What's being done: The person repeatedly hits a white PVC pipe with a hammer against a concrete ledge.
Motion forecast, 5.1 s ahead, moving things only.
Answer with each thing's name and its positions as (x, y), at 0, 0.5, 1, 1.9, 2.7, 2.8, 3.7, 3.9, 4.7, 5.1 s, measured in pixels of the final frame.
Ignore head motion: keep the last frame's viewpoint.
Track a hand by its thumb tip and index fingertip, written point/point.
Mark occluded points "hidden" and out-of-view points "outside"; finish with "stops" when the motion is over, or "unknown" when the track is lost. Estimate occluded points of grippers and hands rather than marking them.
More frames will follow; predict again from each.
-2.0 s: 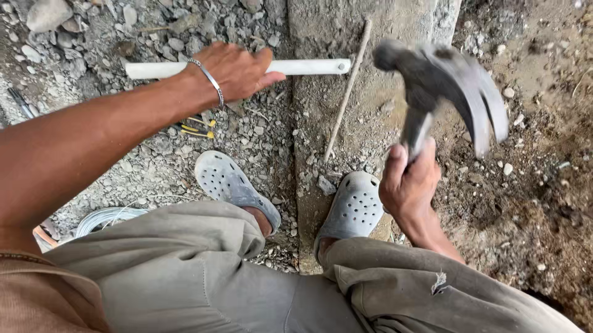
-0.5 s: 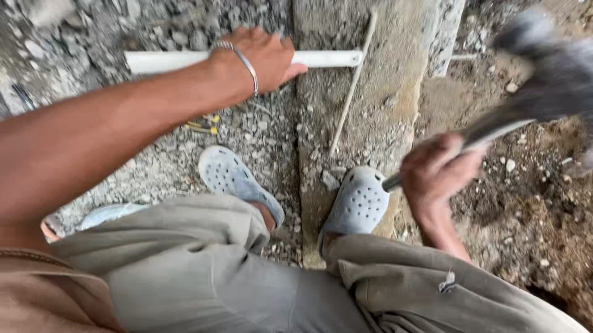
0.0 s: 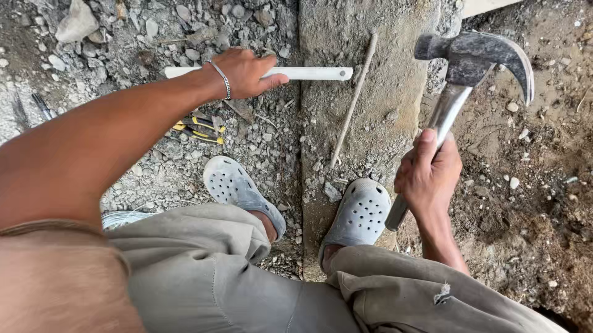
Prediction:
white PVC pipe: (259, 73) (276, 60) (285, 66) (289, 61) (292, 56) (288, 52) (255, 65) (259, 56) (252, 78) (253, 79)
steel claw hammer: (445, 116) (459, 101) (444, 33) (451, 13) (427, 52) (451, 14) (459, 60) (470, 58) (394, 82) (372, 83)
left hand: (286, 80)/(266, 72) (293, 59)/(270, 78) (307, 66)/(285, 81) (322, 57)/(304, 58) (327, 55)/(309, 54) (326, 52)/(307, 52) (296, 63)/(273, 60) (290, 61)/(269, 59) (285, 80)/(266, 75) (282, 82)/(265, 71)
right hand: (426, 129)/(415, 146) (443, 119)/(430, 138) (433, 48)/(439, 67) (429, 25)/(434, 59) (434, 16)/(433, 38) (444, 42)/(450, 62) (457, 60)/(440, 90) (471, 60)/(453, 93) (399, 98)/(404, 113) (382, 98)/(395, 110)

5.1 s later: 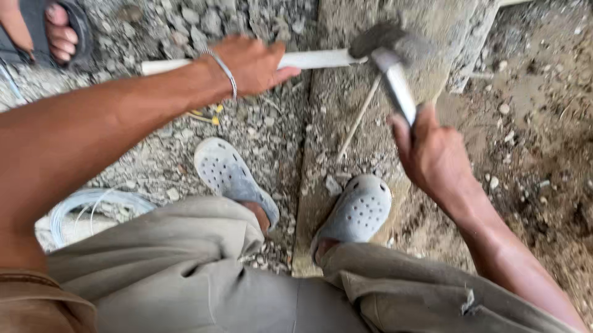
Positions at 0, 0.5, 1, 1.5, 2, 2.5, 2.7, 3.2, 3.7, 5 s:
white PVC pipe: (258, 63) (266, 77) (262, 85) (265, 86) (268, 83) (271, 75) (267, 68) (262, 65) (327, 145) (276, 89)
steel claw hammer: (400, 93) (411, 104) (421, 114) (389, 101) (420, 111) (459, 119) (488, 115) (486, 121) (452, 133) (455, 125)
left hand: (292, 72)/(271, 54) (288, 81)/(272, 69) (282, 90)/(266, 86) (287, 88)/(270, 77) (289, 87)/(274, 78) (318, 79)/(290, 69) (324, 77)/(295, 67) (323, 78)/(293, 65) (343, 129)/(331, 130) (307, 89)/(285, 100)
right hand: (411, 113)/(419, 126) (410, 133)/(425, 137) (401, 126)/(418, 119) (398, 120)/(416, 125) (412, 131)/(427, 116) (447, 133)/(443, 148) (468, 129)/(456, 142) (443, 133)/(437, 143) (427, 138)/(426, 146) (442, 144)/(427, 156)

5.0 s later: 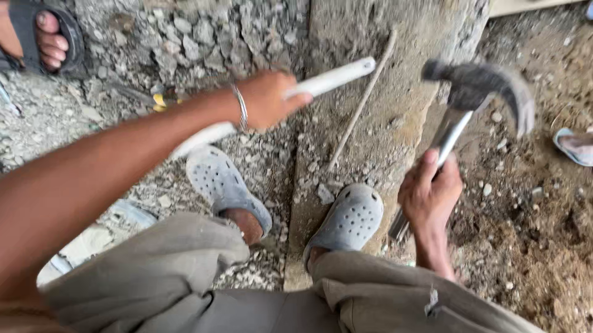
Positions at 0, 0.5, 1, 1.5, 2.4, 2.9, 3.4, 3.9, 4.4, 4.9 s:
white PVC pipe: (276, 104) (272, 85) (275, 81) (281, 71) (279, 44) (274, 52) (265, 67) (279, 134) (369, 153) (375, 146)
steel claw hammer: (447, 139) (475, 125) (525, 76) (432, 81) (475, 65) (471, 81) (500, 93) (460, 79) (380, 70) (353, 63)
left hand: (305, 103)/(284, 114) (310, 80)/(290, 82) (307, 77)/(283, 86) (316, 70)/(294, 73) (332, 61)/(313, 57) (330, 59)/(316, 54) (300, 71)/(273, 73) (291, 123)/(285, 138) (367, 139)/(378, 150) (372, 127)/(385, 137)
right hand: (434, 157)/(422, 169) (462, 139)/(444, 151) (515, 82)/(488, 92) (445, 66)/(444, 91) (451, 69)/(442, 92) (450, 91)/(442, 121) (483, 97)/(464, 124) (449, 87)/(437, 115) (390, 77)/(418, 85) (362, 91)/(398, 77)

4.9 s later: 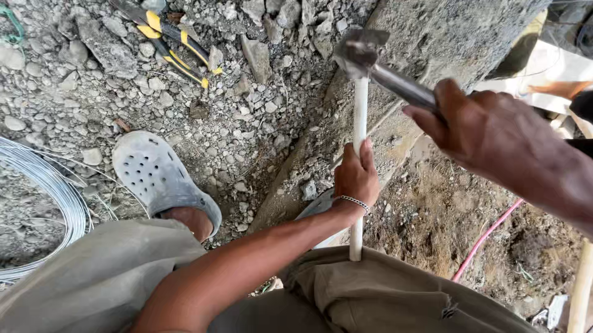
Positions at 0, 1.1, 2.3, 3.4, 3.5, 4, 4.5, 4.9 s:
white PVC pipe: (359, 165) (284, 111) (316, 125) (234, 28) (245, 34) (292, 61) (278, 34) (285, 52)
steel claw hammer: (412, 93) (453, 179) (452, 30) (441, 177) (431, 173) (413, 165) (407, 168) (407, 162)
left hand: (366, 147)/(368, 158) (324, 110)/(303, 108) (333, 109)/(322, 119) (297, 62)/(273, 55) (301, 64)/(277, 54) (307, 65)/(290, 39) (314, 50)/(292, 28) (329, 63)/(309, 36)
right hand: (418, 125)/(445, 123) (446, 178)/(431, 199) (446, 68)/(481, 72) (436, 179)/(420, 198) (428, 180)/(412, 200) (411, 172)/(393, 189) (406, 174)/(387, 189) (406, 170)/(385, 186)

